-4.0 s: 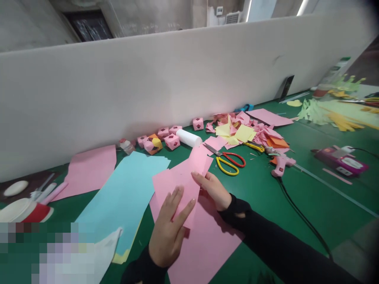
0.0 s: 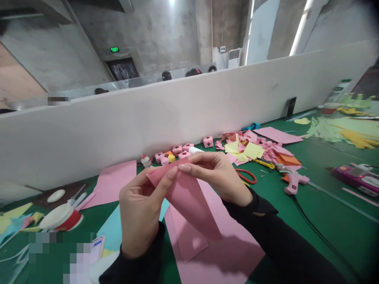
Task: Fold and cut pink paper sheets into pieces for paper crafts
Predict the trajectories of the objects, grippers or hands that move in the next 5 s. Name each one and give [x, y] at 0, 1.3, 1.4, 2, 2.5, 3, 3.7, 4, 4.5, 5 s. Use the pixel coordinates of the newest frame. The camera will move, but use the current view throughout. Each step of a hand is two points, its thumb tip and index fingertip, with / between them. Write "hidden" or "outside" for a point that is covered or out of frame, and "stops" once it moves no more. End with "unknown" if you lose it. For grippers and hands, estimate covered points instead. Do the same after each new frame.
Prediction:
pink paper sheet: [189, 199] [191, 203] [191, 203] [191, 203] [191, 204] [191, 203] [192, 190] [190, 195] [188, 189] [189, 190]
left hand: [176, 171]/[173, 166] [176, 171]/[173, 167] [176, 172]/[172, 167] [176, 171]/[173, 166] [177, 171]/[175, 168] [176, 171]/[175, 167] [168, 168]/[165, 168] [165, 167]/[162, 168] [160, 166]/[159, 166] [169, 168]/[167, 163]
right hand: [184, 171]/[183, 168] [184, 166]/[181, 165] [184, 166]/[182, 165] [184, 166]/[181, 165] [184, 166]/[182, 164] [184, 166]/[182, 164] [192, 156]/[190, 157] [189, 157]/[187, 157] [187, 159]/[184, 161] [190, 157]/[187, 158]

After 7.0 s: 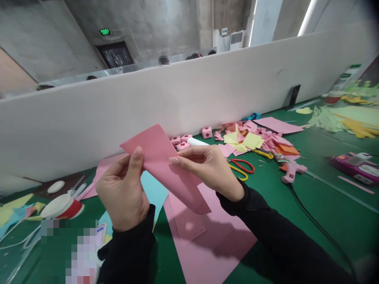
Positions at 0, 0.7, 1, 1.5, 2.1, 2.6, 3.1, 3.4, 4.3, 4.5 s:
pink paper sheet: [166, 167] [175, 167] [172, 168] [158, 157] [159, 158] [165, 158] [167, 156] [166, 154] [160, 148] [150, 141]
left hand: [142, 151]/[138, 152] [154, 153]/[154, 159] [153, 156]/[151, 159] [141, 151]/[139, 157] [141, 152]/[140, 156] [150, 152]/[151, 159] [160, 155]/[158, 161] [168, 161]/[166, 163] [168, 162]/[167, 160] [160, 158]/[159, 158]
right hand: [171, 164]/[170, 161] [178, 156]/[177, 158] [177, 158]/[176, 161] [174, 164]/[176, 169] [177, 161]/[178, 168] [179, 159]/[178, 164] [180, 159]/[180, 163] [181, 158]/[180, 161] [180, 173]/[190, 175] [181, 181]/[187, 179]

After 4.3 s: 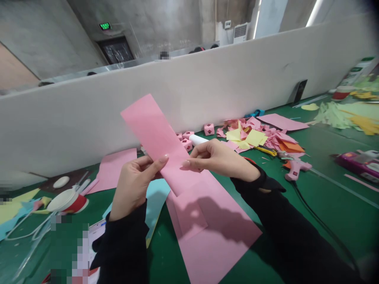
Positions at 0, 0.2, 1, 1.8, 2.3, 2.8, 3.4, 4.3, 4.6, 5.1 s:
pink paper sheet: [162, 144] [151, 136] [132, 129] [116, 125] [119, 125] [122, 125] [124, 126] [134, 114] [158, 127] [174, 134]
left hand: [169, 157]/[169, 156] [162, 153]/[161, 154] [158, 151]/[155, 149] [153, 146]/[150, 141] [153, 146]/[149, 143] [152, 146]/[151, 145] [152, 147]/[151, 146] [175, 153]/[170, 150] [179, 155]/[173, 158] [180, 151]/[175, 151]
right hand: [182, 168]/[192, 171] [183, 177]/[190, 174] [183, 174]/[186, 172] [178, 153]/[180, 163] [178, 152]/[178, 162] [180, 151]/[179, 160] [181, 151]/[178, 160] [185, 142]/[186, 153] [188, 139]/[188, 148] [189, 139]/[186, 146]

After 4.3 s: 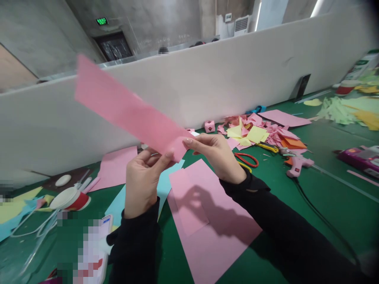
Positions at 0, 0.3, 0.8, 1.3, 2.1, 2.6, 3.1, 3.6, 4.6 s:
pink paper sheet: [131, 112] [157, 125] [173, 132] [179, 124] [189, 180] [191, 184] [196, 188] [207, 199] [205, 209]
left hand: [175, 152]/[170, 148] [179, 153]/[173, 156] [181, 149]/[175, 149] [183, 167]/[179, 155] [168, 198]/[173, 189] [192, 210]/[198, 200] [204, 221]/[210, 214] [214, 229]/[219, 224] [200, 202]/[201, 190]
right hand: [186, 140]/[187, 151] [188, 137]/[188, 146] [189, 136]/[187, 144] [189, 147]/[186, 132] [203, 186]/[205, 193] [193, 192]/[196, 196] [201, 180]/[208, 189] [214, 166]/[218, 169] [206, 170]/[208, 174]

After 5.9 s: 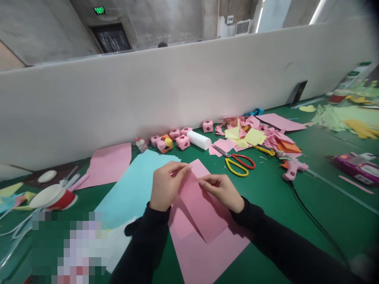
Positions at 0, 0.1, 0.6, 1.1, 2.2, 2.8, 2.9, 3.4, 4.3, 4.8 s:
pink paper sheet: [200, 204] [199, 202] [183, 190] [158, 169] [187, 178] [185, 184] [181, 188] [161, 189] [182, 191] [175, 192]
left hand: [189, 166]/[191, 169] [185, 164]/[188, 167] [165, 158]/[165, 159] [135, 152]/[134, 152] [183, 181]/[189, 175] [213, 206]/[212, 211] [201, 199]/[205, 207] [169, 183]/[174, 194] [192, 194]/[195, 213] [189, 191]/[190, 205]
right hand: [199, 182]/[196, 185] [199, 183]/[195, 186] [199, 185]/[197, 188] [202, 179]/[199, 179] [204, 177]/[198, 171] [204, 181]/[194, 171] [201, 184]/[191, 175] [195, 194]/[197, 192] [195, 196]/[197, 206] [202, 181]/[208, 189]

